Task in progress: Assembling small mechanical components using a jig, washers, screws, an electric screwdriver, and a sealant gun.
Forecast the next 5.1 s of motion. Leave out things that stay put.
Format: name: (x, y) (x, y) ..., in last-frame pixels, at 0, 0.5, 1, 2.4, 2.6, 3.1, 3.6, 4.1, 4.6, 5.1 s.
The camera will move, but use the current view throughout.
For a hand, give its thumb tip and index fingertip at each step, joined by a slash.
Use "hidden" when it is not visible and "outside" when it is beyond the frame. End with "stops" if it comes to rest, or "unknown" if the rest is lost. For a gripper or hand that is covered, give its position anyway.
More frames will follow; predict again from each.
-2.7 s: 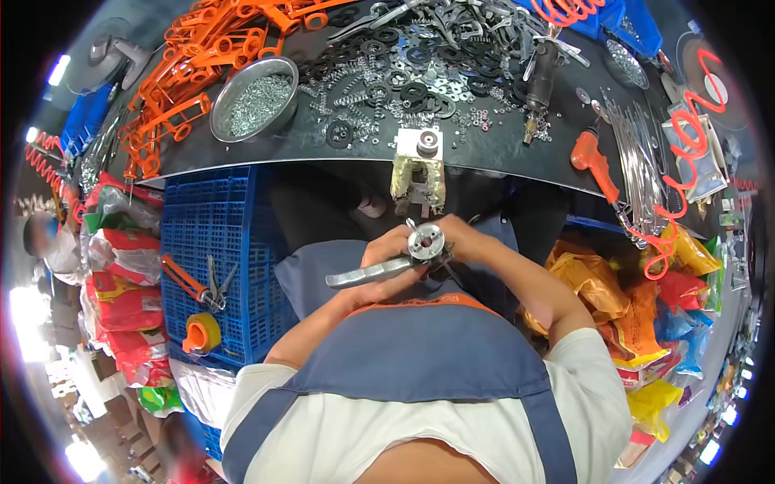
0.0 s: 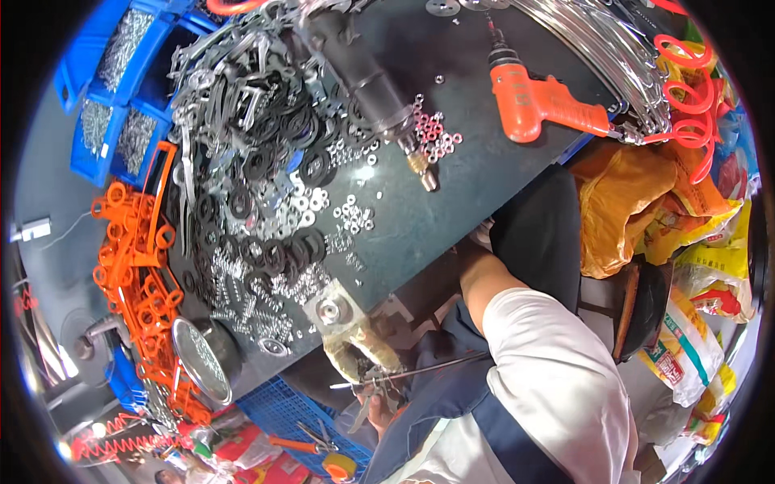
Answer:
silver caulking gun handle assembly with rod: hidden hidden (388, 416) (387, 483) (390, 468) (401, 456) (357, 482) (391, 397) (388, 369) (387, 365)

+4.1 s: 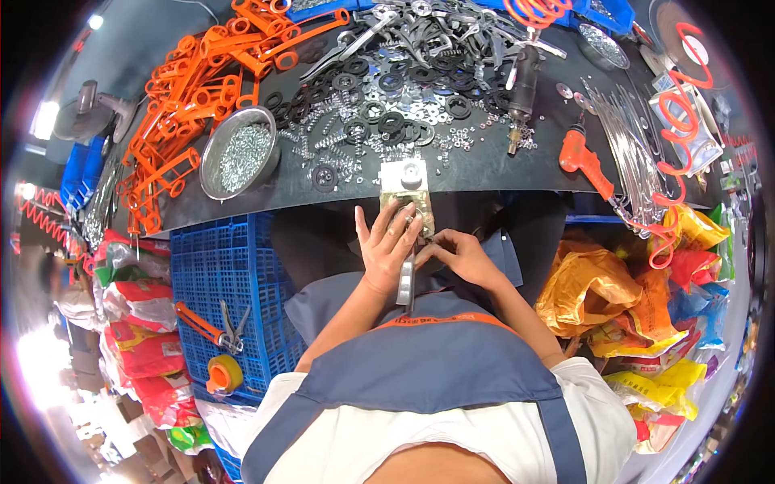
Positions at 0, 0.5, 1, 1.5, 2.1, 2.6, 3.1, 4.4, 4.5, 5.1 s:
orange caulking gun frame: hidden hidden hidden hidden hidden hidden hidden (419, 105) (419, 112) (445, 146)
black ring washer: hidden hidden hidden hidden hidden (416, 182) (413, 213) hidden hidden hidden
left hand: (428, 242)/(421, 216) (416, 255)/(412, 242) (416, 247)/(417, 241) (418, 246)/(420, 242) (384, 254)/(383, 238) (361, 246)/(357, 230) (406, 242)/(412, 227) (390, 227)/(372, 196) (391, 225)/(364, 185) (421, 227)/(410, 195)
right hand: (435, 248)/(434, 244) (414, 239)/(406, 225) (409, 241)/(404, 229) (411, 239)/(407, 234) (471, 150)/(472, 148) (438, 168)/(441, 181) (417, 206)/(429, 206) (400, 98)/(385, 108) (397, 109)/(387, 117) (375, 129)/(369, 123)

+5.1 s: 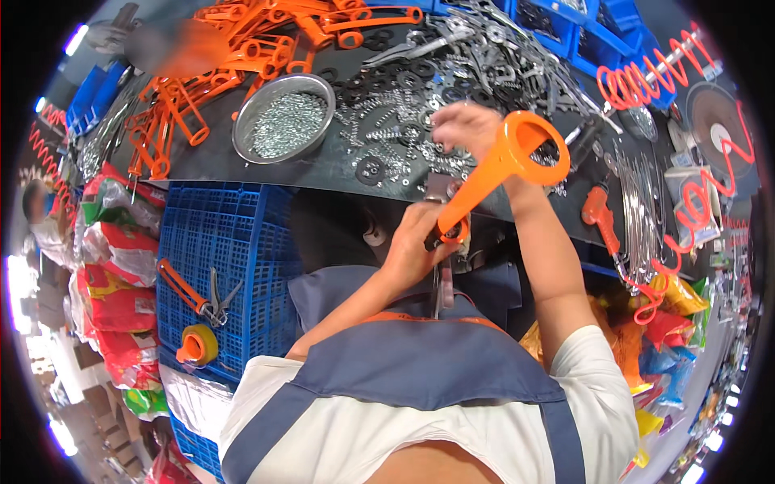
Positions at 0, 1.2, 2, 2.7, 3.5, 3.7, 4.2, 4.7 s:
orange caulking gun frame: (496, 175) (461, 169) (461, 173) (433, 151) stops
orange pistol-grip screwdriver: (598, 211) (598, 211) (598, 211) (598, 211) (607, 220) (633, 268) (552, 281) (544, 292)
left hand: (453, 244)/(454, 213) (448, 241)/(436, 206) (449, 245)/(442, 225) (286, 116)/(277, 104) (246, 115)/(252, 109) (321, 174)/(332, 174) (404, 228)/(416, 231) (421, 226)/(430, 234)
right hand: (441, 142)/(434, 134) (518, 149)/(514, 156) (456, 230)/(465, 234) (467, 222)/(469, 225) (602, 234)/(605, 216) (619, 280)/(604, 243) (521, 307)/(510, 275) (510, 312)/(504, 288)

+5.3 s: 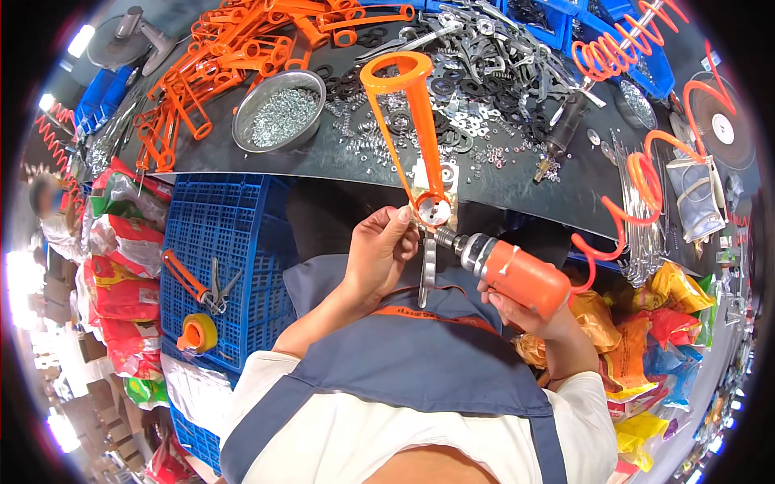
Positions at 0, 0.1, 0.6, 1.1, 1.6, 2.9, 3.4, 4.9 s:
orange caulking gun frame: (408, 131) (408, 131) (411, 129) (472, 169) (464, 163) (466, 151) stops
orange pistol-grip screwdriver: (521, 278) (515, 284) (536, 244) (493, 202) (470, 188) (501, 277) (533, 244) (519, 224)
left hand: (396, 208)/(408, 223) (398, 211)/(410, 224) (434, 235)/(437, 225) (440, 234)/(444, 226) (437, 235)/(444, 221) (393, 228)/(400, 253) (422, 244)/(408, 216) (446, 229)/(429, 182)
right hand: (492, 296)/(489, 280) (487, 302)/(487, 287) (513, 267)/(509, 242) (502, 228)/(485, 210) (486, 214)/(487, 205) (481, 305)/(472, 283) (512, 274)/(510, 234) (507, 258)/(500, 222)

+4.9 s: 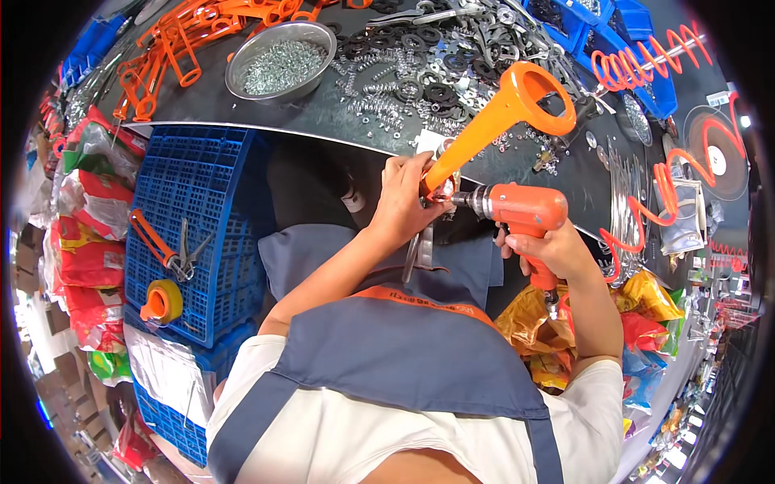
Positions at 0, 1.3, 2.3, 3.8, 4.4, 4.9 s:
silver caulking gun handle assembly with rod: (425, 235) (425, 235) (423, 239) (406, 218) (410, 218) (415, 213)
orange caulking gun frame: (490, 127) (497, 132) (486, 137) (469, 109) (475, 114) (475, 117)
orange pistol-grip screwdriver: (523, 209) (488, 182) (591, 200) stops
left hand: (441, 206)/(434, 154) (449, 208)/(437, 153) (455, 182)/(453, 152) (456, 180)/(452, 156) (458, 177)/(453, 166) (456, 170)/(447, 160)
right hand: (510, 241)/(504, 205) (516, 224)/(505, 176) (413, 219)/(398, 220) (472, 143)/(480, 128) (490, 132)/(497, 112) (574, 116)/(588, 115)

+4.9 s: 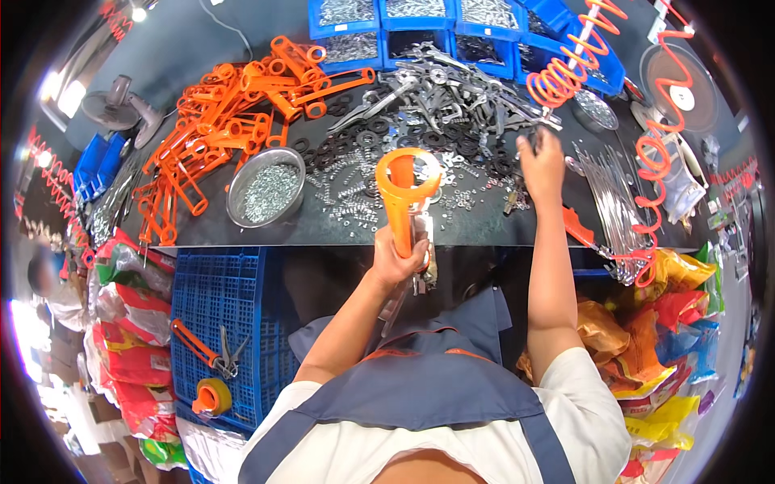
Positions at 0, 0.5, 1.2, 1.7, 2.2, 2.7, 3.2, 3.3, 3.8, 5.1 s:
silver caulking gun handle assembly with rod: (397, 290) (403, 289) (395, 288) (387, 294) (392, 294) (384, 320) (335, 295) (317, 302) (181, 348) (191, 323)
orange caulking gun frame: (403, 203) (394, 209) (392, 204) (395, 204) (392, 208) (339, 225) (241, 238) (226, 248) (218, 330) (229, 339)
black straight pneumatic driver: (533, 148) (516, 148) (500, 134) (382, 63) (367, 71) (489, 139) (523, 166) stops
silver caulking gun handle: hidden hidden hidden hidden hidden hidden hidden hidden (431, 93) (402, 255)
left hand: (423, 243)/(414, 237) (414, 248)/(405, 224) (418, 244)/(414, 229) (424, 241)/(418, 229) (418, 242)/(416, 232) (385, 246)/(385, 235) (266, 243)/(286, 226) (251, 253)/(268, 239) (214, 340)/(207, 323) (385, 270)/(361, 236)
right hand: (515, 145)/(528, 136) (506, 142)/(505, 130) (480, 135)/(490, 123) (356, 113)/(371, 91) (347, 128)/(352, 109) (478, 156)/(490, 150) (352, 258)/(349, 242) (339, 264)/(330, 261) (423, 111)/(438, 101) (407, 283)/(415, 285)

